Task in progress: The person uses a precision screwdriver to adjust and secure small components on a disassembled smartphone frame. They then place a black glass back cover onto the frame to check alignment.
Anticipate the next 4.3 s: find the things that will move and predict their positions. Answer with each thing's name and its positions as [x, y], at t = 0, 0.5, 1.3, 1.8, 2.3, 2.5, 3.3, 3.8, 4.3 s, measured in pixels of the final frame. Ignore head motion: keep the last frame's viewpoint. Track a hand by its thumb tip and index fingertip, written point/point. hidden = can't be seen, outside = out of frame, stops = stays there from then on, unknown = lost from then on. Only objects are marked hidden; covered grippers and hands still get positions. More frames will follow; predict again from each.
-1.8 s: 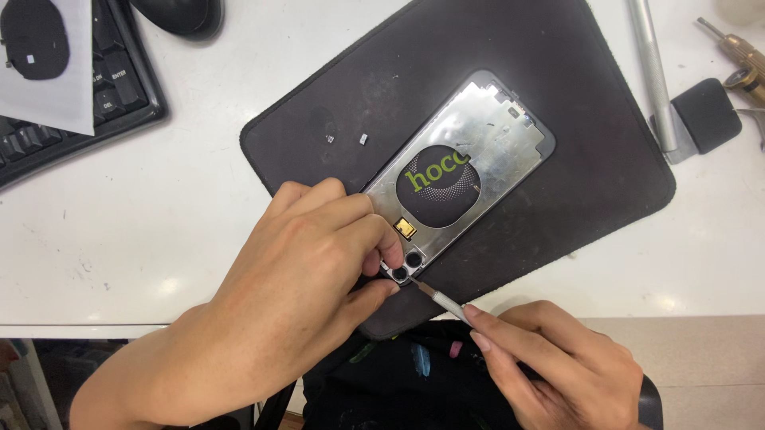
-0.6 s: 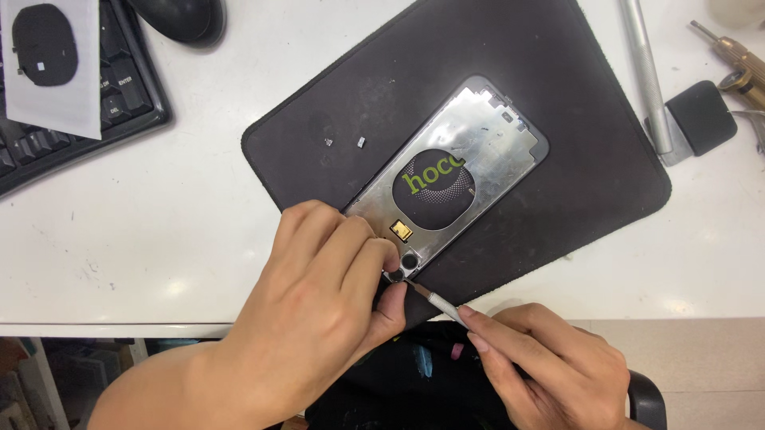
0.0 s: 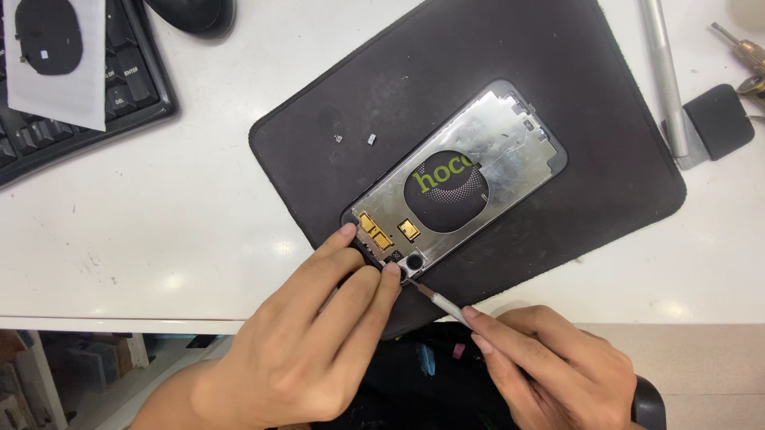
disassembled smartphone frame: [455, 182] [453, 184] [456, 184] [451, 186] [449, 186] [443, 189] [430, 200] [439, 194] [442, 221]
silver precision blade tool: [480, 324] [479, 326] [480, 327] [481, 326] [483, 324] [494, 330] [583, 309] [577, 308] [599, 335]
left hand: [378, 309]/[389, 268] [375, 337]/[389, 278] [381, 308]/[390, 269] [386, 286]/[390, 265] [383, 291]/[377, 266] [375, 299]/[354, 272] [384, 315]/[350, 270] [395, 301]/[338, 227] [367, 305]/[339, 245]
right hand: [480, 334]/[476, 308] [479, 331]/[475, 306] [483, 332]/[477, 309] [482, 334]/[476, 309] [486, 328]/[481, 308] [499, 329]/[494, 312] [582, 301]/[583, 277] [574, 299]/[572, 277] [600, 325]/[598, 294]

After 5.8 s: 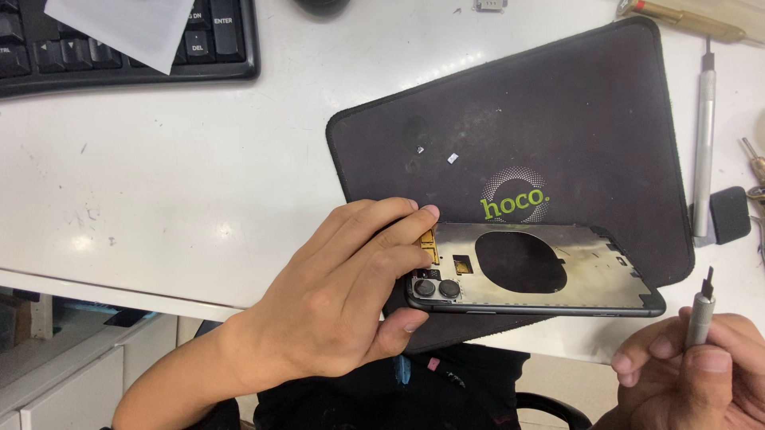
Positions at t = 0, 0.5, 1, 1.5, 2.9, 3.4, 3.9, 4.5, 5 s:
disassembled smartphone frame: [528, 265] [533, 265] [531, 268] [531, 271] [530, 274] [512, 271] stops
silver precision blade tool: [697, 337] [702, 340] [698, 338] [693, 339] [687, 340] [688, 341] [679, 339] [678, 339] [662, 363]
left hand: [435, 314]/[424, 249] [436, 313]/[423, 249] [433, 316]/[423, 252] [429, 318]/[422, 257] [431, 335]/[423, 264] [428, 330]/[423, 272] [429, 339]/[419, 291] [430, 338]/[423, 262] [434, 338]/[421, 294]
right hand: [724, 346]/[697, 321] [727, 348]/[696, 323] [721, 343]/[694, 321] [711, 340]/[686, 321] [705, 340]/[684, 317] [706, 348]/[690, 321] [692, 349]/[681, 318] [679, 347]/[650, 336] [709, 368]/[683, 354]

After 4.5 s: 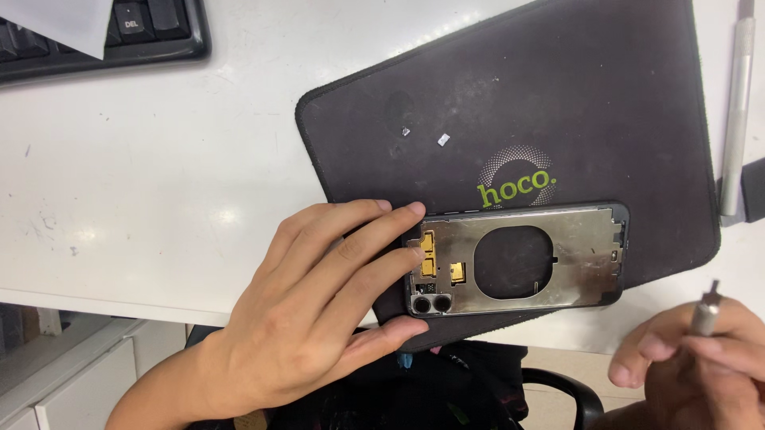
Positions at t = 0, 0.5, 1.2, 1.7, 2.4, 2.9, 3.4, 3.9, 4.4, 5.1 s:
disassembled smartphone frame: [516, 260] [518, 258] [515, 254] [516, 250] [508, 248] [525, 253] [568, 250] [562, 235] stops
silver precision blade tool: [702, 328] [682, 354] [640, 291] [647, 283] [568, 230] [572, 231] [604, 192] [587, 178] [573, 175] [573, 176]
left hand: [421, 334]/[411, 253] [426, 333]/[410, 287] [440, 328]/[437, 293] [438, 325]/[441, 295] [420, 324]/[401, 305] [430, 312]/[424, 290] [446, 302]/[452, 284] [448, 294]/[451, 278] [437, 294]/[452, 278] [459, 283]/[453, 272]
right hand: [701, 336]/[669, 326] [736, 360]/[706, 345] [600, 269]/[696, 212] [600, 267]/[695, 206] [514, 248]/[701, 158] [530, 242]/[717, 139] [568, 203]/[730, 88] [550, 201]/[669, 74] [545, 199]/[629, 85] [554, 191]/[632, 84]

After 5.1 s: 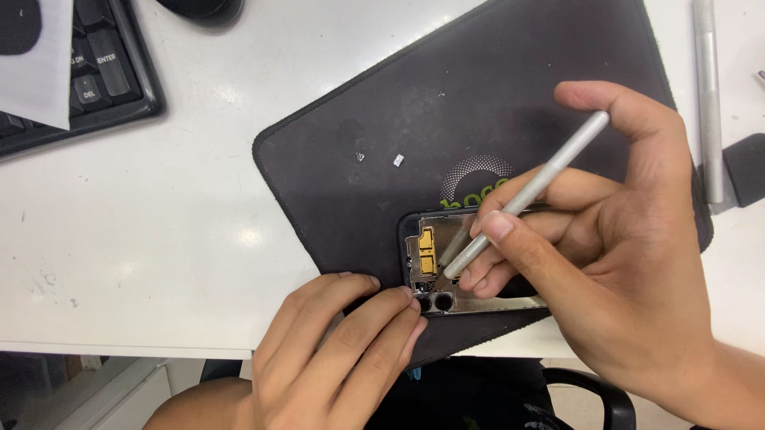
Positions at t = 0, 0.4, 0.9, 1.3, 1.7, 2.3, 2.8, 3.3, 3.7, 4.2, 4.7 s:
disassembled smartphone frame: [514, 260] [515, 258] [508, 259] [508, 257] [507, 254] [499, 254] [496, 254] [512, 256] [515, 258] [518, 264] [520, 265]
silver precision blade tool: [521, 199] [522, 199] [520, 197] [527, 197] [544, 193] [564, 192] [561, 193] [553, 195] [546, 202] [538, 208] [533, 209]
left hand: [423, 318]/[413, 309] [427, 338]/[410, 307] [433, 330]/[411, 298] [425, 311]/[415, 297] [425, 306]/[423, 297] [422, 328]/[420, 306] [426, 350]/[419, 317] [421, 365]/[419, 314] [374, 312]/[413, 297] [391, 302]/[414, 291] [393, 306]/[423, 291]
right hand: [504, 217]/[569, 95] [504, 214]/[565, 98] [498, 217]/[566, 94] [501, 218]/[571, 96] [519, 220]/[583, 98] [533, 220]/[601, 91] [528, 224]/[590, 93] [525, 226]/[588, 96] [520, 231]/[581, 103] [510, 234]/[567, 109] [508, 236]/[568, 109]

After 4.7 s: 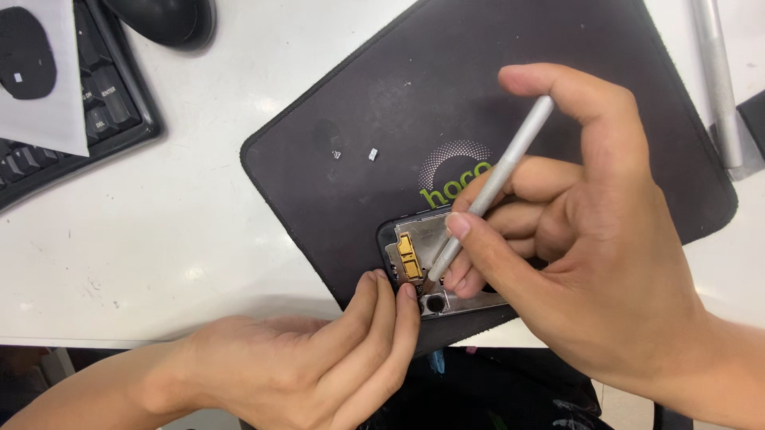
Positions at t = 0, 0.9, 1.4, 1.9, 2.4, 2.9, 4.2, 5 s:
disassembled smartphone frame: [490, 253] [477, 262] [469, 265] [477, 262] [476, 259] [456, 274] [428, 349] [501, 308]
silver precision blade tool: [486, 196] [481, 205] [482, 207] [486, 203] [486, 200] [544, 213] [668, 145] [668, 145]
left hand: [363, 298]/[392, 283] [418, 336]/[382, 301] [412, 337]/[379, 302] [410, 337]/[382, 299] [414, 335]/[384, 304] [411, 355]/[353, 252] [403, 414]/[305, 295] [407, 408]/[320, 239]
right hand: [465, 225]/[511, 88] [465, 225]/[513, 88] [472, 222]/[515, 94] [479, 218]/[520, 89] [483, 221]/[526, 95] [581, 242]/[617, 110] [604, 328]/[612, 180] [579, 381]/[509, 207]

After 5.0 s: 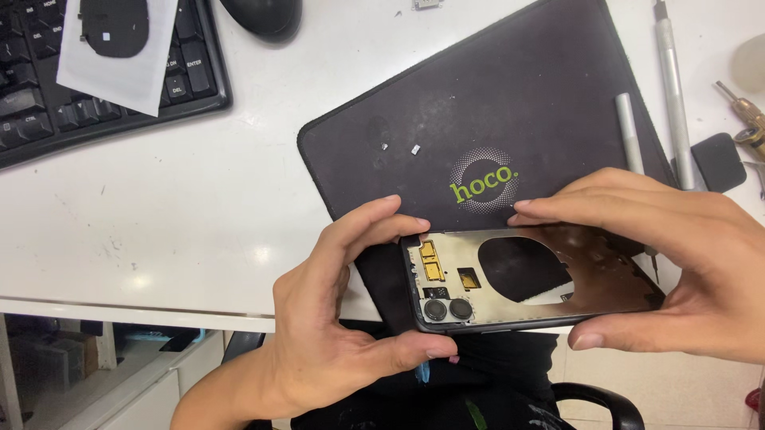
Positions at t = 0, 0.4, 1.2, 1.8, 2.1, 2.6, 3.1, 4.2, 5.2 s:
disassembled smartphone frame: [528, 275] [527, 275] [545, 288] [556, 293] [559, 296] [536, 270] [546, 241] [432, 243] [432, 255]
silver precision blade tool: [636, 173] [636, 173] [636, 173] [636, 173] [636, 173] [636, 173] [636, 173] [608, 189] [652, 307]
left hand: [447, 357]/[388, 206] [454, 355]/[388, 206] [532, 380]/[412, 219] [570, 391]/[428, 224] [577, 397]/[439, 227] [484, 333]/[403, 199] [456, 292]/[432, 206] [428, 279]/[499, 213] [442, 317]/[455, 229]
right hand: [576, 343]/[528, 205] [579, 340]/[525, 205] [608, 344]/[538, 212] [625, 342]/[547, 216] [633, 350]/[550, 217] [587, 331]/[536, 211] [505, 297]/[632, 212] [614, 234]/[625, 197] [610, 292]/[600, 260]

